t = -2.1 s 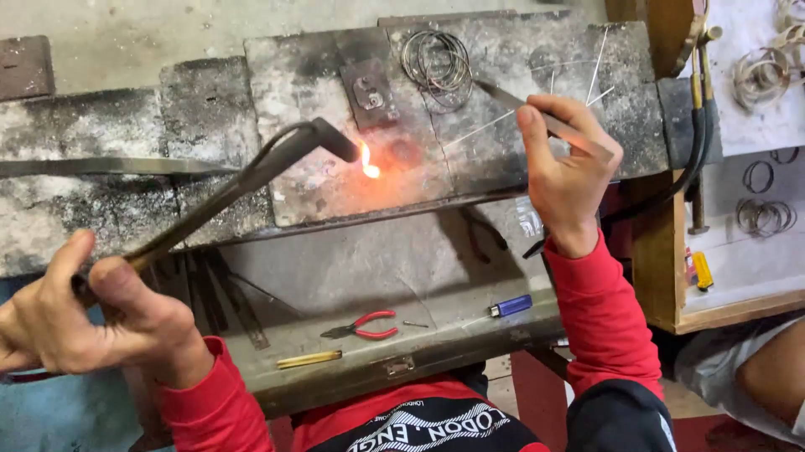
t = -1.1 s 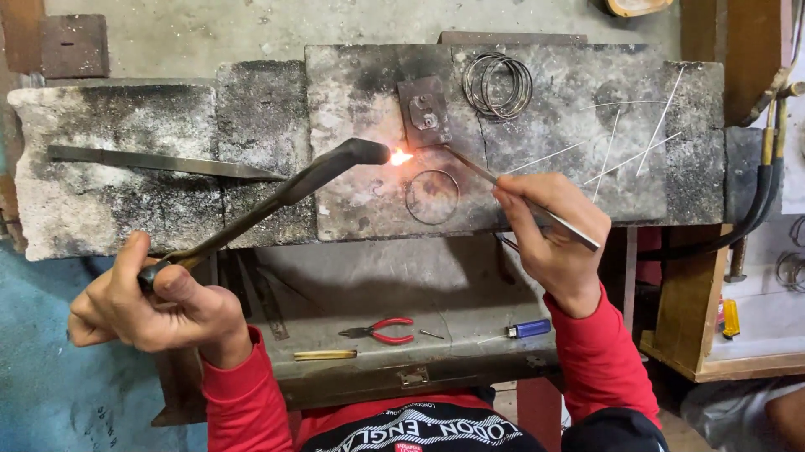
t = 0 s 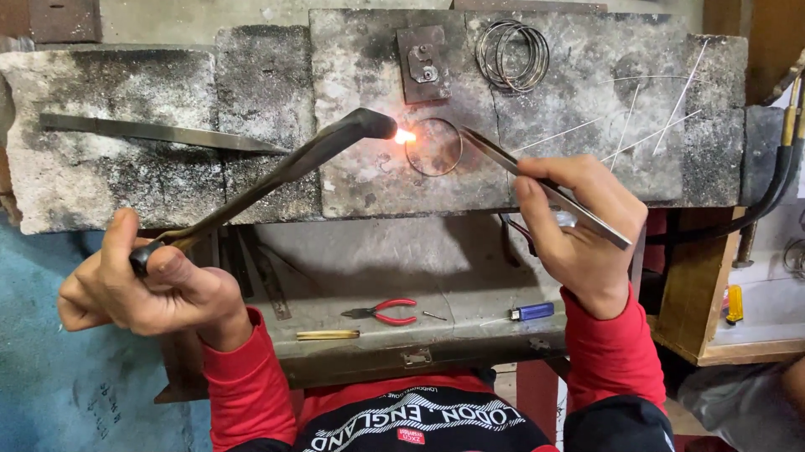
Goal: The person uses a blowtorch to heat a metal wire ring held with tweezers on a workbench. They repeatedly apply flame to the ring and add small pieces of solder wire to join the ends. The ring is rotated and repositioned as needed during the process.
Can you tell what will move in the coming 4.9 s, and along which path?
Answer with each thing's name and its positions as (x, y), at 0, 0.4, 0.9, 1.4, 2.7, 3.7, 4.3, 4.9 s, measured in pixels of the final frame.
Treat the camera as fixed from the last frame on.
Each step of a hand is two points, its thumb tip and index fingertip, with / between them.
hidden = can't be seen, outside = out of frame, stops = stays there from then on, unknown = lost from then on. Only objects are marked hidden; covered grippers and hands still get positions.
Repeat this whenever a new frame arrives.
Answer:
brass gas blowtorch: (252, 196) (244, 190) (336, 197) (291, 188) (288, 184) (330, 182) (332, 183) (317, 177)
long steel tweezers: (543, 186) (534, 198) (538, 214) (518, 195) (506, 222) (494, 229) stops
thin metal wire ring: (433, 147) (444, 131) (431, 135) stops
left hand: (158, 260)/(133, 215) (154, 260)/(118, 214) (255, 256)/(199, 197) (210, 258)/(140, 205) (204, 257)/(140, 205) (245, 242)/(195, 189) (247, 242)/(199, 189) (232, 247)/(179, 191)
right hand: (525, 176)/(526, 171) (522, 182)/(523, 177) (531, 210)/(546, 195) (514, 194)/(523, 180) (503, 230)/(514, 218) (491, 234)/(501, 228) stops

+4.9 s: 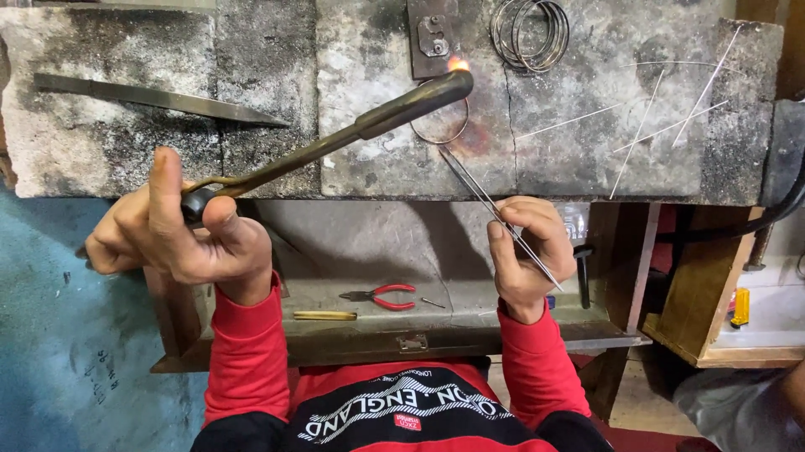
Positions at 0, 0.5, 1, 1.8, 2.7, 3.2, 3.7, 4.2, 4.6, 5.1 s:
brass gas blowtorch: (314, 148) (330, 160) (299, 151) (250, 171) (240, 169) (290, 189) (244, 181) (295, 161) (329, 178) (313, 187)
left hand: (221, 217)/(168, 155) (236, 219)/(187, 160) (209, 218)/(148, 159) (148, 239)/(89, 176) (141, 242)/(83, 182) (183, 249)/(138, 185) (144, 251)/(92, 191) (211, 229)/(166, 176) (240, 233)/(201, 175) (218, 244)/(180, 184)

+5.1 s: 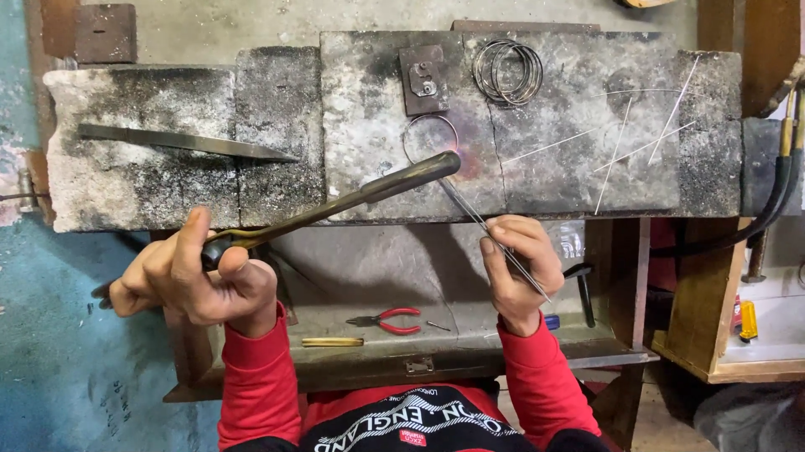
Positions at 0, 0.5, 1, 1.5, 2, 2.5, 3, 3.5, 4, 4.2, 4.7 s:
brass gas blowtorch: (317, 212) (309, 221) (318, 213) (293, 216) (272, 211) (289, 201) (267, 194) (334, 191) (305, 190) (294, 196) (283, 207)
long steel tweezers: (494, 239) (496, 239) (495, 239) (493, 234) (491, 234) (491, 234) (514, 196) (503, 213) (503, 229) (503, 234) (499, 235)
left hand: (234, 262)/(202, 213) (220, 270)/(191, 221) (232, 264)/(201, 214) (207, 269)/(175, 217) (184, 272)/(149, 225) (212, 261)/(169, 215) (196, 258)/(155, 209) (262, 245)/(223, 199) (232, 252)/(191, 209) (214, 255)/(175, 215) (198, 267)/(164, 223)
right hand: (485, 237)/(496, 233) (488, 237)/(497, 233) (488, 238)/(497, 234) (486, 237)/(496, 231) (487, 236)/(496, 232) (486, 237)/(496, 231) (508, 193)/(516, 184) (498, 206)/(501, 202) (498, 228)/(508, 220) (500, 234)/(507, 225) (496, 236)/(502, 229)

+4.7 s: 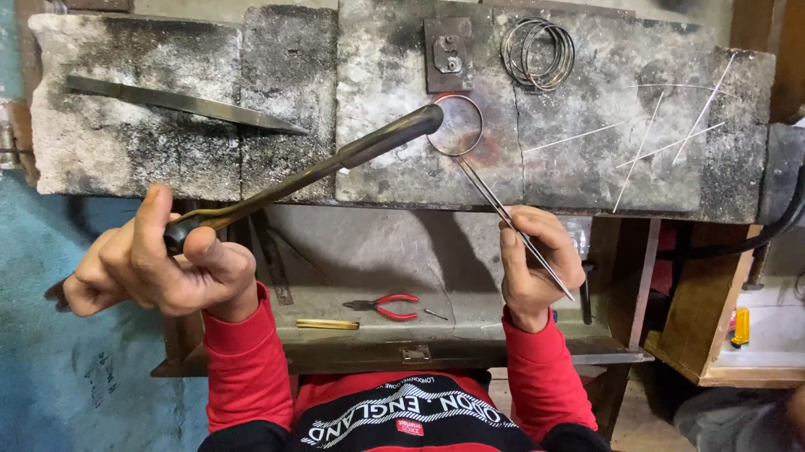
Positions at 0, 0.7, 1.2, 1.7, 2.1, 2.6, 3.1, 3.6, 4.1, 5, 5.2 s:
brass gas blowtorch: (292, 183) (300, 192) (301, 191) (308, 193) (308, 193) (311, 187) (308, 186) (302, 186) (299, 186) (349, 167) (335, 168)
long steel tweezers: (514, 229) (508, 227) (509, 228) (507, 227) (506, 227) (530, 217) (542, 197) (542, 196) (537, 194) (535, 195) (542, 194)
left hand: (199, 243)/(162, 192) (203, 248)/(166, 190) (199, 248)/(163, 191) (210, 246)/(173, 189) (214, 244)/(176, 189) (219, 235)/(184, 183) (213, 236)/(183, 183) (208, 236)/(173, 182) (203, 235)/(167, 181) (257, 221)/(217, 166) (245, 225)/(205, 172)
right hand: (511, 229)/(518, 223) (504, 226)/(511, 222) (504, 227)/(513, 223) (500, 226)/(508, 220) (498, 223)/(507, 219) (521, 219)/(532, 217) (519, 192)/(531, 189) (519, 191)/(530, 190) (518, 191)/(527, 190) (519, 192)/(529, 189) (524, 189)/(533, 188)

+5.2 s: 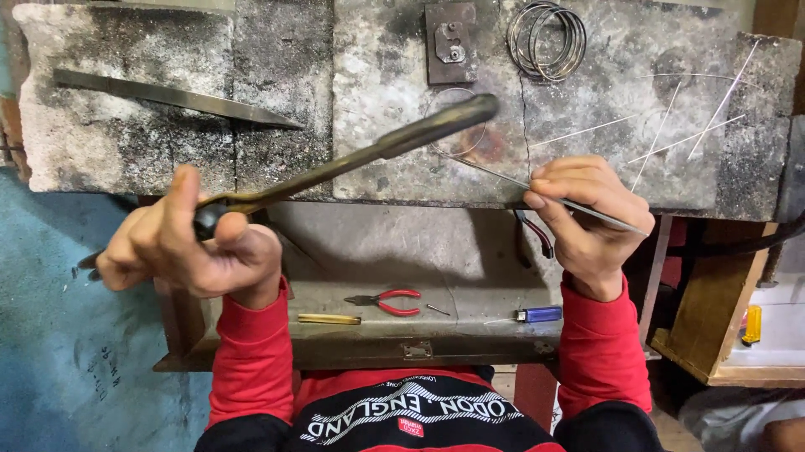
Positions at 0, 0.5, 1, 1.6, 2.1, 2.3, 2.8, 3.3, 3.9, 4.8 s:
brass gas blowtorch: (327, 169) (304, 198) (277, 191) (325, 190) (344, 186) (333, 192) (345, 187) (354, 169) (243, 154) (229, 167)
long steel tweezers: (547, 195) (553, 196) (549, 193) (555, 195) (558, 195) (560, 194) (554, 197) (551, 198) (565, 164) (473, 248)
thin metal wire ring: (457, 121) (457, 121) (457, 121) (457, 121) (457, 121) (457, 121) (457, 121) (457, 121) (457, 121) (409, 241)
left hand: (231, 233)/(190, 175) (199, 250)/(165, 192) (179, 248)/(147, 193) (220, 243)/(190, 188) (246, 236)/(212, 178) (234, 246)/(200, 185) (246, 236)/(213, 179) (263, 222)/(227, 166) (163, 229)/(125, 184) (121, 251)/(108, 195)
right hand: (529, 188)/(537, 188) (530, 187)/(540, 186) (530, 187)/(540, 186) (530, 188)/(541, 185) (530, 185)/(541, 184) (529, 185)/(542, 182) (528, 193)/(540, 184) (530, 197)/(543, 189) (558, 161)/(568, 150) (464, 257)/(462, 245)

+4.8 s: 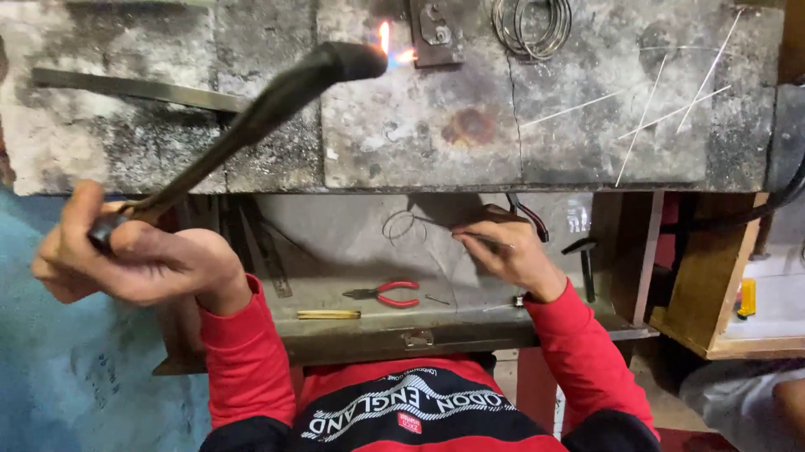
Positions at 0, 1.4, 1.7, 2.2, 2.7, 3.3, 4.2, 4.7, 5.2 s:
brass gas blowtorch: (216, 154) (240, 153) (315, 151) (305, 148) (304, 154) (319, 155) (280, 158) (270, 167) (268, 161)
long steel tweezers: (468, 234) (571, 153) (555, 154) (563, 157) (527, 209) (525, 204) stops
left hand: (109, 241)/(94, 187) (152, 231)/(129, 178) (230, 213)/(203, 168) (224, 213)/(192, 169) (222, 219)/(192, 169) (236, 218)/(203, 165) (198, 229)/(164, 181) (176, 234)/(150, 183) (182, 234)/(144, 182)
right hand: (459, 243)/(456, 231) (559, 149)/(565, 140) (544, 150)/(549, 145) (557, 158)/(561, 146) (520, 210)/(527, 205) (520, 205)/(526, 200) stops

